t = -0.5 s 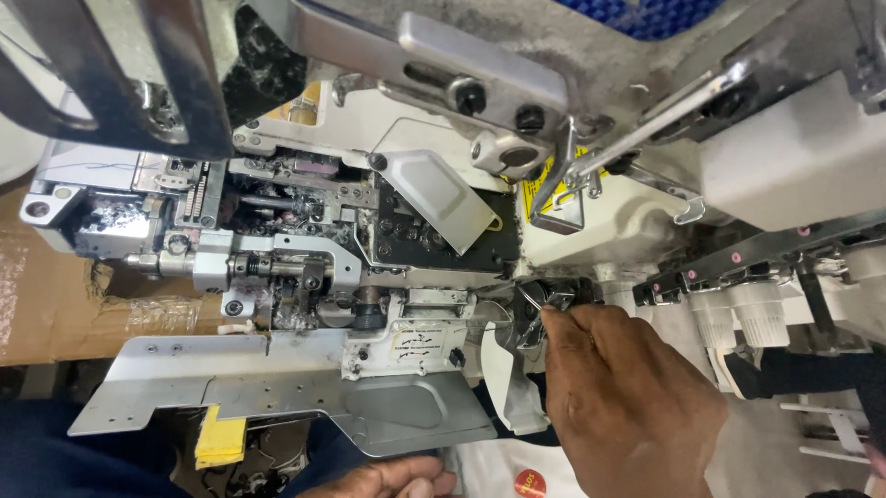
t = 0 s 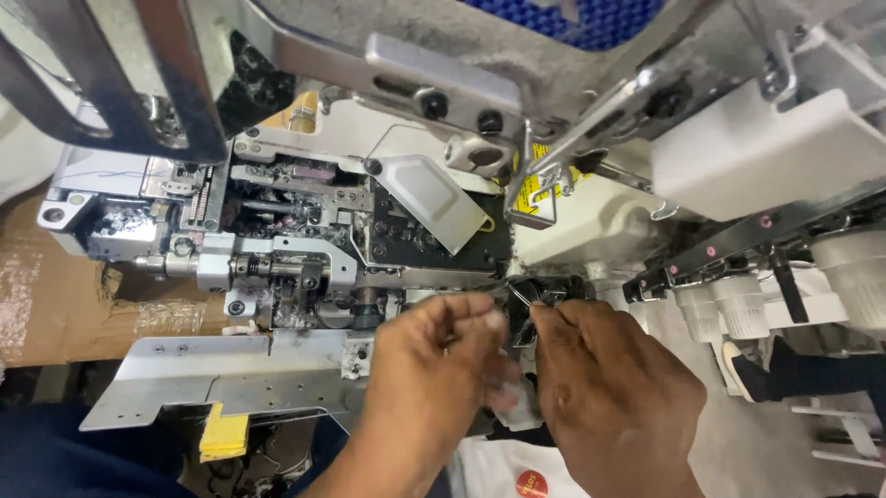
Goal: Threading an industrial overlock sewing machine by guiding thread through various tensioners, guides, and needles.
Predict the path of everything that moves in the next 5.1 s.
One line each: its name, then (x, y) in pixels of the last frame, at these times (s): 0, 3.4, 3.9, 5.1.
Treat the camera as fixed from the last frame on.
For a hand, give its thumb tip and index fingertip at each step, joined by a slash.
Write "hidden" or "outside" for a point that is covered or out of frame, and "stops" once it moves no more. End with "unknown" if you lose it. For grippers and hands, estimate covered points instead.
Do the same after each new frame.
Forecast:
metal tweezers: (525, 300) (485, 412) (466, 445) (469, 316)
thin dark thread: hidden hidden (354, 422) (387, 336)
left hand: (501, 322)/(501, 314) (328, 447)/(331, 461) (302, 423)/outside (338, 391)/(331, 424)
right hand: (547, 313)/(536, 308) (415, 391)/(395, 373) (392, 427)/(392, 409) (436, 299)/(430, 289)

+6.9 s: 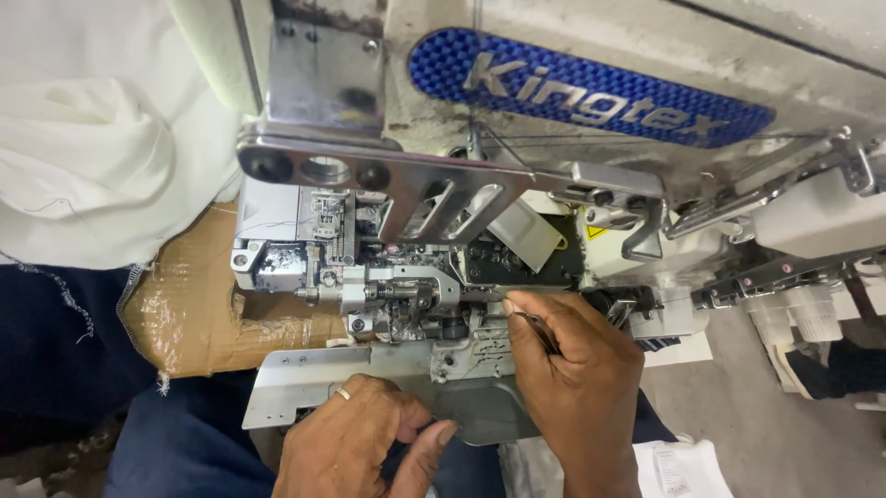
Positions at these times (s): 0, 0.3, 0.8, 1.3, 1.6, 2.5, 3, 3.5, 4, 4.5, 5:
metal tweezers: (541, 332) (543, 333) (537, 331) (534, 331) (531, 328) (583, 401) (510, 324) (499, 311) (500, 379) (475, 381) (482, 386)
left hand: (446, 414)/(421, 440) (448, 416)/(421, 436) (448, 406)/(425, 422) (478, 331)/(477, 315) (489, 304)/(480, 318) (422, 377)/(414, 371) outside/(352, 489) (364, 492)/(341, 476) (415, 441)/(405, 395) (452, 361)/(467, 371) (420, 369)/(438, 365)
right hand: (513, 310)/(512, 294) (514, 312)/(512, 299) (512, 311)/(507, 297) (502, 307)/(501, 294) (499, 305)/(497, 295) (606, 415)/(574, 339) (521, 335)/(517, 322) (510, 315)/(508, 308) (505, 371)/(503, 360) (495, 393)/(494, 373) (507, 404)/(511, 367)

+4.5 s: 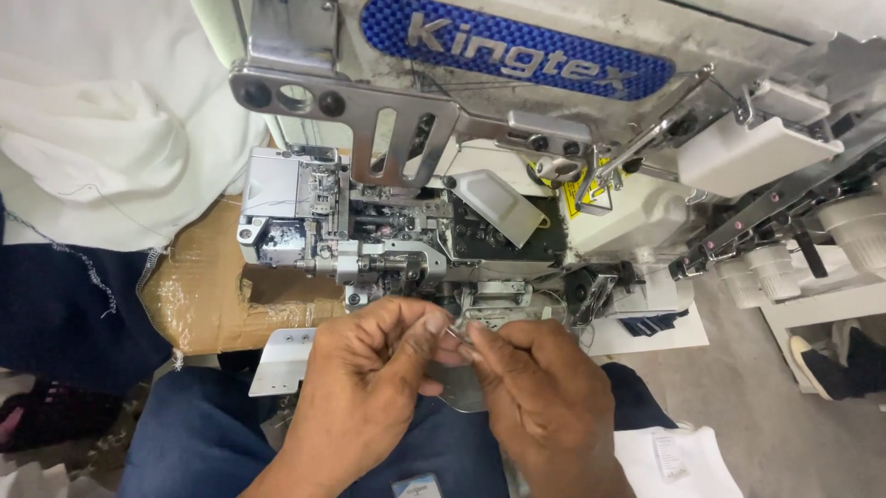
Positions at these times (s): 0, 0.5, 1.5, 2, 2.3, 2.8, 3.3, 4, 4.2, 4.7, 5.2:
metal tweezers: (461, 338) (467, 342) (442, 369) (467, 355) (494, 313) (487, 276) (491, 275) (487, 276) (484, 275) (481, 273) (470, 272)
thin dark thread: (446, 329) (438, 333) (415, 367) (445, 345) (463, 324) hidden hidden hidden hidden hidden hidden
left hand: (441, 321)/(456, 332) (409, 323)/(427, 324) (403, 365)/(406, 367) (433, 344)/(437, 350) (443, 343)/(449, 351) (412, 420)/(414, 411) (399, 428)/(402, 421) (389, 427)/(394, 419) (389, 424)/(393, 419) (387, 427)/(390, 418) (381, 429)/(380, 416)
right hand: (482, 352)/(476, 326) (492, 360)/(492, 321) (474, 376)/(461, 346) (491, 368)/(488, 335) (515, 323)/(511, 311) (504, 280)/(505, 285) (510, 278)/(510, 280) (503, 282)/(506, 285) (501, 282)/(504, 283) (499, 285)/(500, 274) (487, 273)/(490, 284)

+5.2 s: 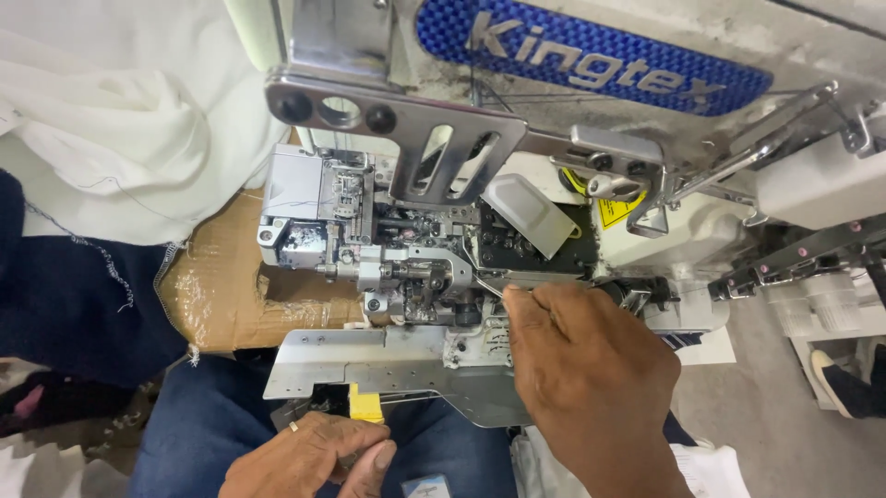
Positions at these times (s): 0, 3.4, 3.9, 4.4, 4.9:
metal tweezers: (493, 289) (506, 414) (617, 446) (569, 424) (514, 400)
left hand: (391, 445)/(389, 429) (433, 444)/(384, 479) unknown
right hand: (511, 292)/(514, 304) (475, 398)/(454, 381) (541, 416)/(526, 409) (504, 459)/(483, 444) (432, 395)/(421, 401)

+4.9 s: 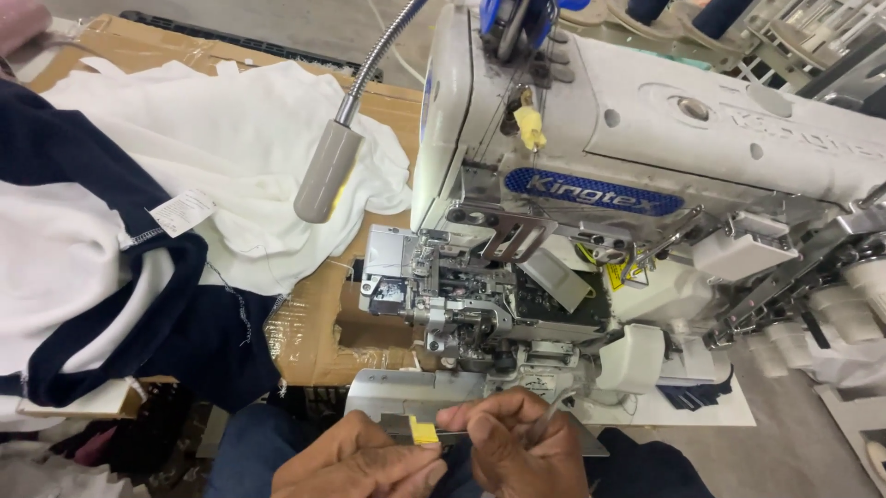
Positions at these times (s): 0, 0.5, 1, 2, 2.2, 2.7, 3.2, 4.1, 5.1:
metal tweezers: (544, 422) (547, 418) (471, 436) (493, 384) (509, 301) (500, 281) stops
thin dark thread: (450, 436) (449, 402) (418, 397) hidden hidden hidden hidden hidden hidden
left hand: (454, 473)/(446, 442) (423, 412)/(420, 444) (390, 395)/(384, 449) (387, 400)/(393, 456) (395, 427)/(382, 480) (359, 438)/(343, 487) (347, 440)/(329, 488) (341, 450)/(330, 495) (346, 446)/(336, 495)
right hand: (479, 415)/(468, 423) (482, 407)/(486, 394) (493, 435)/(523, 444) (515, 418)/(517, 385) (541, 305)/(526, 308) (543, 278)/(518, 287) (536, 278)/(518, 276) (521, 273)/(516, 285) (527, 276)/(520, 287)

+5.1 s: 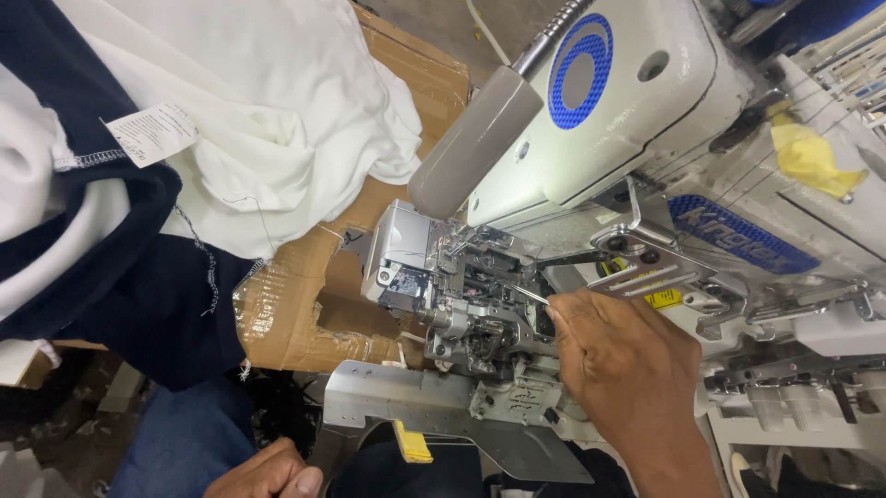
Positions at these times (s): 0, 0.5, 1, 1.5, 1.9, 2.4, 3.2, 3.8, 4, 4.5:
metal tweezers: (534, 296) (531, 298) (531, 298) (530, 298) (528, 296) (524, 292) (511, 294) (523, 333) (536, 329) (537, 323)
left hand: (319, 459)/outside (316, 461)/outside (307, 464)/outside (295, 468)/outside (292, 467)/outside (291, 467)/outside (295, 456)/outside (490, 325)/(486, 321) (487, 307)/(488, 303) (453, 310)/(448, 327)
right hand: (566, 300)/(555, 311) (565, 299)/(552, 301) (579, 299)/(558, 313) (578, 296)/(560, 310) (577, 292)/(558, 311) (553, 296)/(548, 296) (549, 293)/(542, 323) (553, 349)/(548, 344) (566, 348)/(564, 335) (552, 336)/(551, 333)

